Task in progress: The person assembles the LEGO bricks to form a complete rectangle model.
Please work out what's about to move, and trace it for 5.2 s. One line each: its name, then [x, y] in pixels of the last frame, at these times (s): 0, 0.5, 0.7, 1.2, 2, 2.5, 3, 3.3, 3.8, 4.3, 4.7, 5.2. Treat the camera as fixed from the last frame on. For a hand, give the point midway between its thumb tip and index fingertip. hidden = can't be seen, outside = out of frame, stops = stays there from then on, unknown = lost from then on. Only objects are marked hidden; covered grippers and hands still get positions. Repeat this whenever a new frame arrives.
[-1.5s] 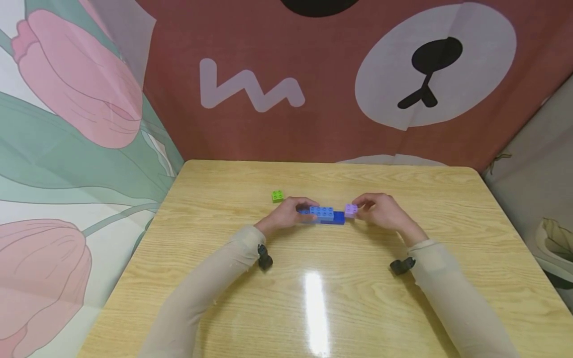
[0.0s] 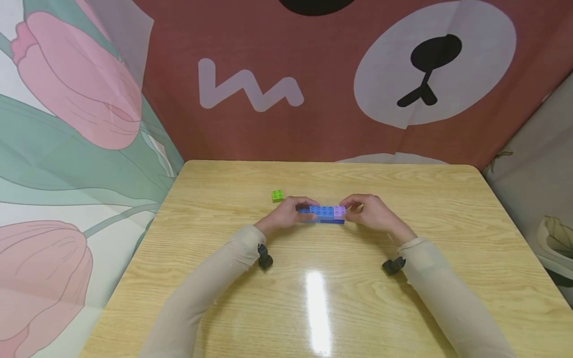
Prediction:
left hand: [321, 212] [321, 212] [321, 212] [321, 212] [322, 212] [321, 212] [321, 212] [319, 211] [309, 205] [300, 199] [292, 195] [283, 191]

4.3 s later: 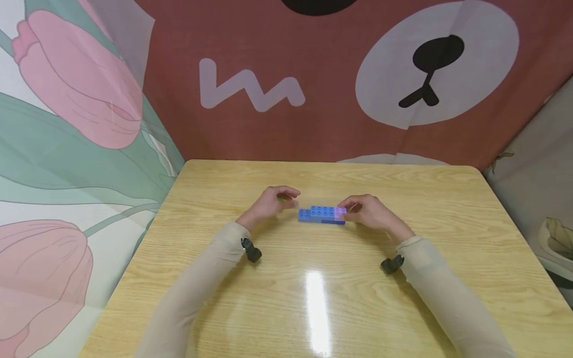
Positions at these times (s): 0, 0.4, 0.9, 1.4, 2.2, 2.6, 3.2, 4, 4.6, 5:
small lime green LEGO brick: [278, 195] [278, 195] [278, 195] [278, 195] [279, 195] [279, 196] [279, 196] [290, 199] [300, 205] [304, 208]
left hand: [300, 199] [293, 196] [283, 191] [276, 190] [281, 194] [280, 195] [281, 195] [292, 199] [302, 206] [305, 209]

